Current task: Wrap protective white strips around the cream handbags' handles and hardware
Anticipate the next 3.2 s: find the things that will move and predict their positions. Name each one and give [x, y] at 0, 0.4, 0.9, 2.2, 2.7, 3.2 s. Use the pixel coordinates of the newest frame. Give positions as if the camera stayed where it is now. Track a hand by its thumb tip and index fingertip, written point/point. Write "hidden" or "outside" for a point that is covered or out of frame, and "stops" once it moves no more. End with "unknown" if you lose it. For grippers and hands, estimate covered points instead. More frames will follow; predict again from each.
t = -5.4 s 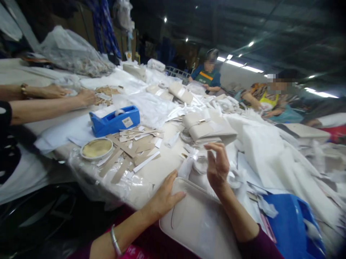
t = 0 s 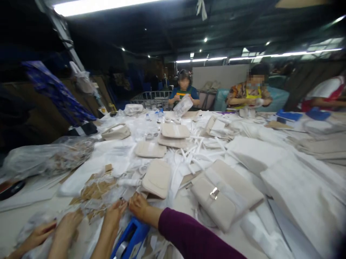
cream handbag with metal clasp: [226, 193] [226, 193] [228, 190] hidden outside outside
right hand: [133, 206]/[132, 203] [195, 218]/[182, 209] [246, 221]/[226, 204] unknown

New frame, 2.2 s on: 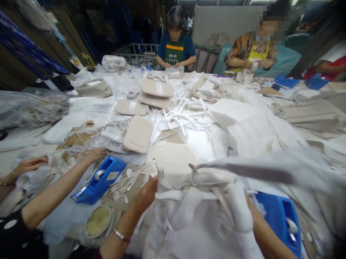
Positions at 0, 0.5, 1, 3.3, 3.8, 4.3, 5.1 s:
cream handbag with metal clasp: hidden [197, 242] [194, 230] [168, 252] [176, 252] outside [214, 254]

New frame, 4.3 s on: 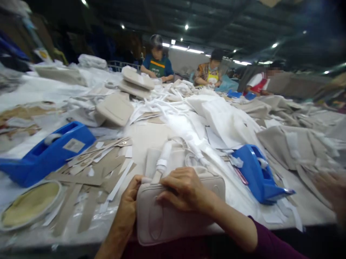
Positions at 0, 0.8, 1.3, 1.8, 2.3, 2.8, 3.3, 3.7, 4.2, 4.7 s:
cream handbag with metal clasp: [181, 205] [208, 185] [182, 190] [191, 193] [184, 195] [180, 194] [179, 197] stops
right hand: [158, 199]/[163, 191] [237, 197]/[229, 186] [224, 187]/[221, 190] [213, 186]/[218, 156] [209, 179]/[222, 155] [200, 172]/[203, 158] [197, 173]/[198, 158] [159, 174]/[165, 176] [160, 175]/[167, 175] [163, 172]/[167, 174]

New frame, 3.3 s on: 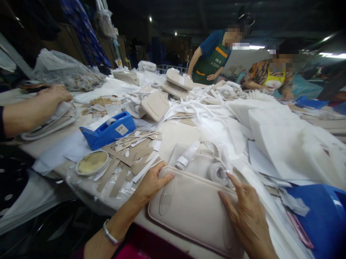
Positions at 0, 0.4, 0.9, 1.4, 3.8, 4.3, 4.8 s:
cream handbag with metal clasp: [195, 207] [194, 209] [195, 208] [196, 209] [204, 192] [199, 210] [210, 194]
white protective strip: hidden hidden hidden hidden [238, 127] [251, 199] hidden
left hand: [174, 174]/[169, 175] [176, 170]/[172, 164] [182, 162]/[181, 156] [183, 157]/[183, 146] [209, 188]/[206, 182] [213, 201]/[217, 187] [220, 203]/[216, 188]
right hand: [223, 190]/[228, 173] [179, 175]/[185, 179] [179, 176]/[187, 179] [183, 174]/[187, 178] [249, 125]/[239, 123] [264, 209]/[253, 201] [250, 208]/[242, 199]

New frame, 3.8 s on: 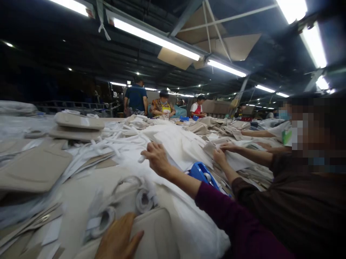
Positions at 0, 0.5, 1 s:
cream handbag with metal clasp: [138, 237] outside [140, 234]
white protective strip: [143, 158] [172, 205] hidden
left hand: [140, 228]/[138, 223] [142, 240]/[145, 220] [145, 237]/[144, 222]
right hand: [148, 154]/[143, 154] [179, 206]/[174, 205] [173, 213]/[167, 211]

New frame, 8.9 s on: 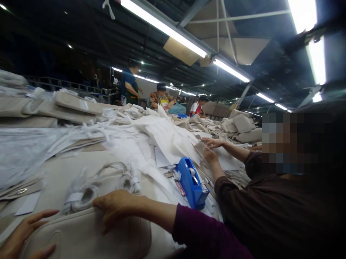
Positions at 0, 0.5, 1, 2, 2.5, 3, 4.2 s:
cream handbag with metal clasp: [92, 232] [97, 249] [99, 254] [107, 234] [116, 231] [111, 239] [104, 239]
right hand: [98, 234]/[96, 215] [104, 238]/[95, 218] [98, 236]/[85, 220] [117, 193]/[106, 194] [102, 172]/[97, 170] [110, 166]/[98, 159] [168, 182]/[164, 181]

